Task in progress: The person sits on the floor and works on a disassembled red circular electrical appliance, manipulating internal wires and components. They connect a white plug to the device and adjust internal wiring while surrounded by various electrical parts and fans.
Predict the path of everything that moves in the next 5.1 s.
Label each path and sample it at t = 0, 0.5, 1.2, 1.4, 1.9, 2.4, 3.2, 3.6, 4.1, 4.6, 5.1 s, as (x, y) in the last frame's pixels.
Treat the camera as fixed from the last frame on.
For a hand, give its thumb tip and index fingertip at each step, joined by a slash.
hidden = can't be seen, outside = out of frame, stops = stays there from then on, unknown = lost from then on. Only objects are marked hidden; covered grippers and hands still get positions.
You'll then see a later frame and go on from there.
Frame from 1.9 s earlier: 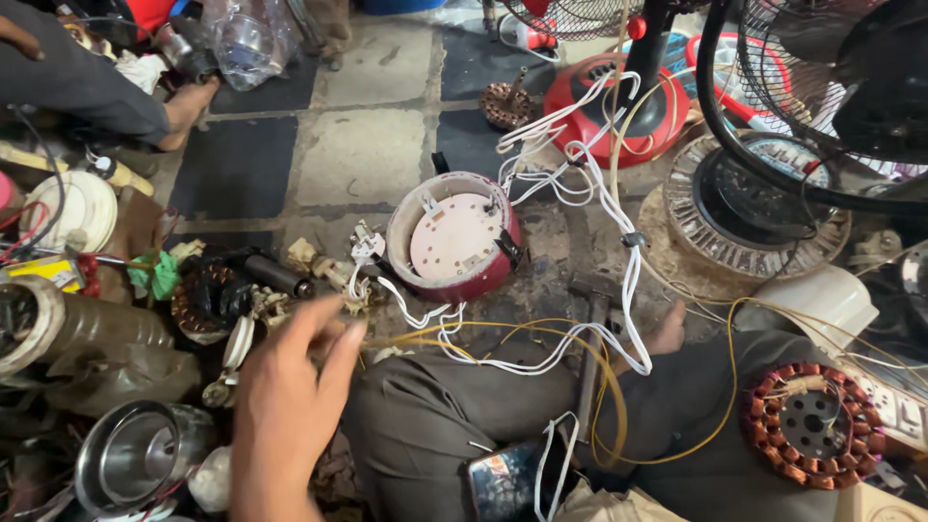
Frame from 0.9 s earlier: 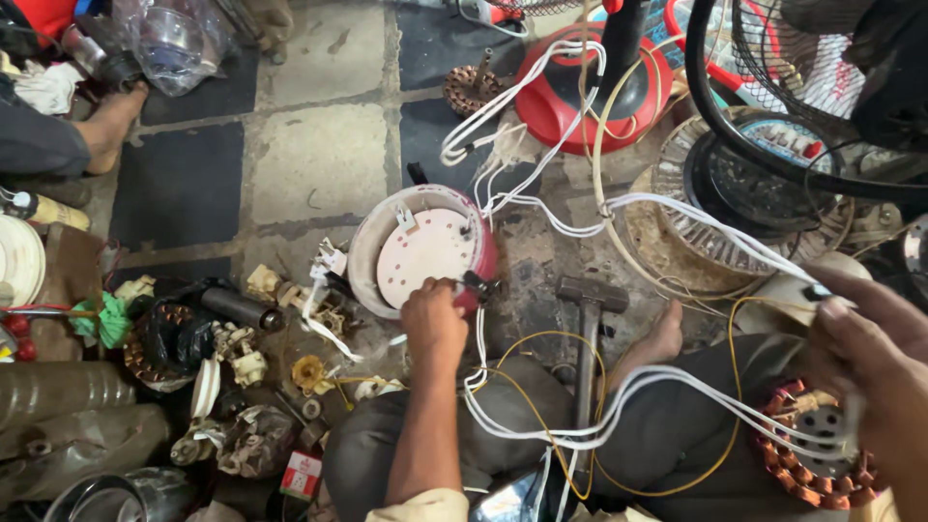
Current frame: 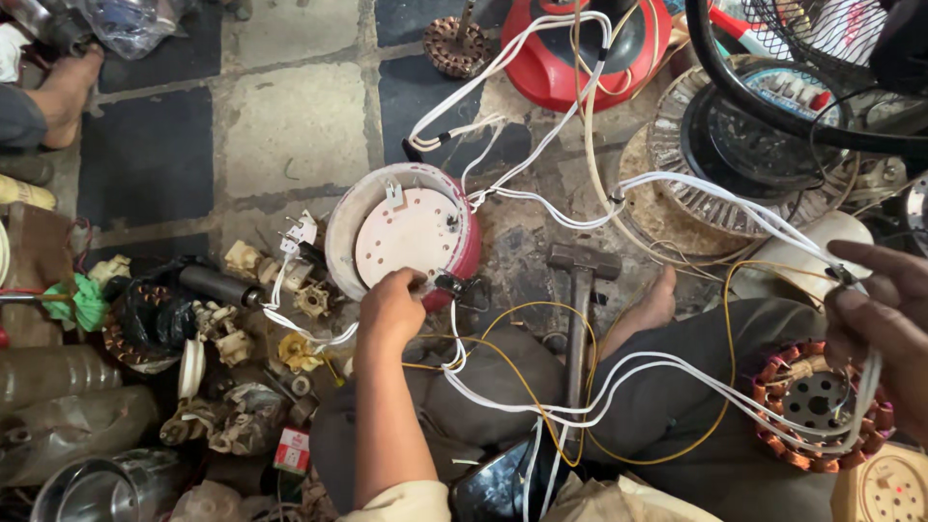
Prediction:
white twin electrical cable: (841, 274) (747, 237) (681, 193) (690, 209) (688, 212) (680, 230) (678, 254) (674, 242) (696, 241) (683, 234) (702, 243)
left hand: (415, 293)/(420, 276) (433, 237)/(427, 226) (452, 254)/(441, 236) (451, 256)/(439, 236) (452, 257)/(441, 237) (457, 258)/(448, 246) (459, 260)/(447, 248) (458, 259)/(446, 246) (453, 228)/(452, 222) (391, 213)/(391, 191) (358, 266)/(361, 284)
right hand: (840, 289)/(839, 247) (484, 229)/(476, 178) (496, 215)/(501, 219) (492, 212)/(494, 232) (505, 237)/(511, 234) (505, 210)/(511, 219) (495, 221)/(500, 232) (481, 233)/(482, 214) (493, 221)/(501, 230) (470, 213)/(481, 207) (458, 237)/(471, 238)

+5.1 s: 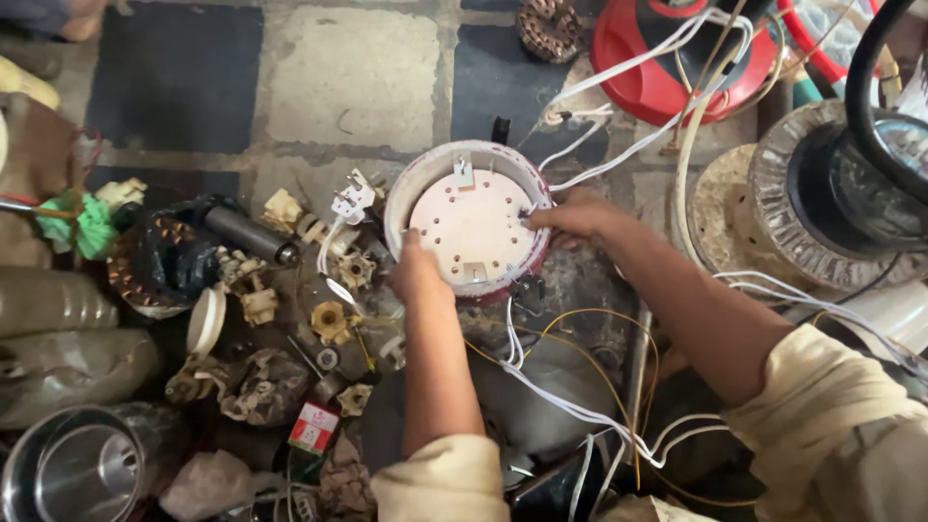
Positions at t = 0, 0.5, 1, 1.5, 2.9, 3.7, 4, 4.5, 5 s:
red round appliance housing with white plate: (468, 219) (486, 199) (493, 200) (485, 188) (529, 491) outside outside (521, 495) (519, 508)
left hand: (415, 235)/(408, 254) (434, 205)/(419, 204) (458, 208)/(422, 194) (408, 216)/(392, 192) outside (407, 510)/(431, 447) (402, 478)/(433, 434) (376, 400)/(403, 373) (385, 424)/(419, 426)
right hand: (529, 226)/(535, 229) (556, 223)/(555, 210) (555, 234)/(552, 212) (564, 229)/(572, 191) (607, 411)/(590, 366) (585, 456)/(592, 381) (584, 437)/(595, 379) (593, 422)/(607, 353) (597, 412)/(585, 380)

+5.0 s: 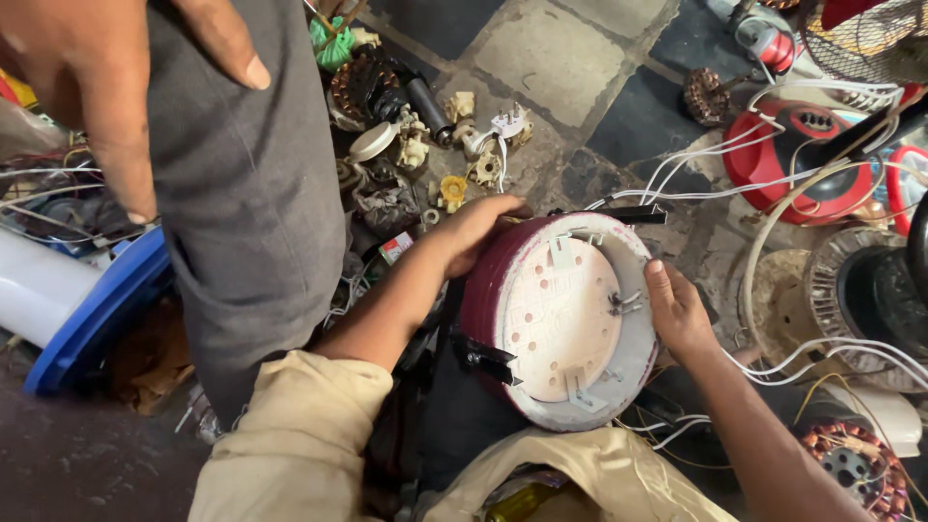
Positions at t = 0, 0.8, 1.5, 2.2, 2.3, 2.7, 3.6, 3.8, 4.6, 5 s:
red round appliance housing with white plate: (558, 320) (559, 320) (565, 321) (571, 314) stops
left hand: (522, 204)/(535, 223) (537, 214)/(549, 224) (538, 216)/(546, 219) (546, 235)/(553, 242) (548, 232)/(552, 238) (535, 228)/(545, 236) (523, 218)/(537, 227) stops
right hand: (653, 270)/(646, 267) (571, 248)/(577, 241) (573, 242)/(576, 245) (576, 261)/(583, 264) (575, 263)/(581, 266) (576, 256)/(583, 254) (582, 251)/(589, 248) (586, 247)/(590, 245) (580, 251)/(587, 255) (579, 248)/(588, 256)

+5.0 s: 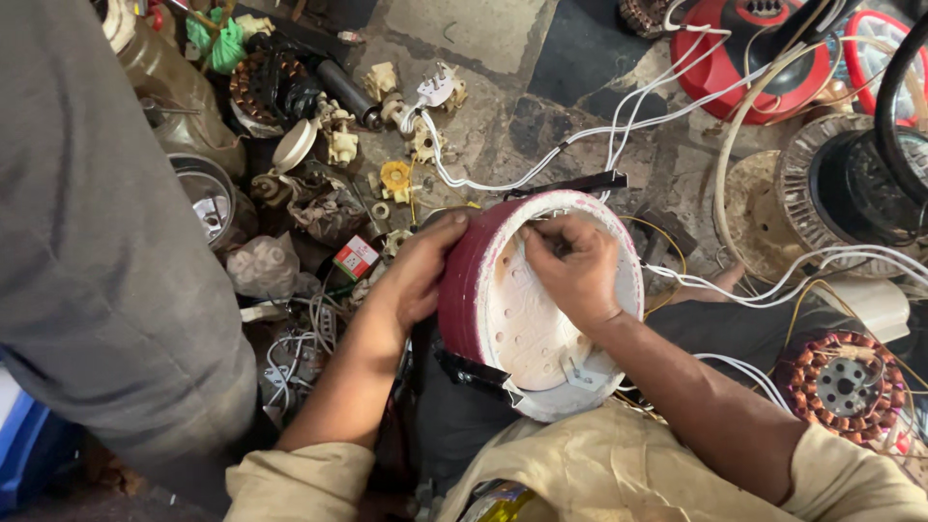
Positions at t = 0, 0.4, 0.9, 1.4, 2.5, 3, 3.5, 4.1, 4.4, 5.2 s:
left hand: (464, 217)/(486, 216) (465, 221)/(488, 217) (468, 218)/(491, 210) (465, 215)/(492, 212) (474, 216)/(488, 217) (480, 209)/(503, 211) (479, 207)/(505, 208) (481, 206)/(504, 207) (482, 203)/(502, 206) (476, 206)/(495, 208)
right hand: (528, 231)/(539, 236) (527, 230)/(536, 228) (528, 227)/(529, 224) (529, 223)/(534, 224) (531, 228)/(537, 233) (534, 221)/(538, 226) (531, 219)/(535, 222) (536, 216)/(540, 217) (536, 212)/(540, 215) (538, 239)/(543, 213)

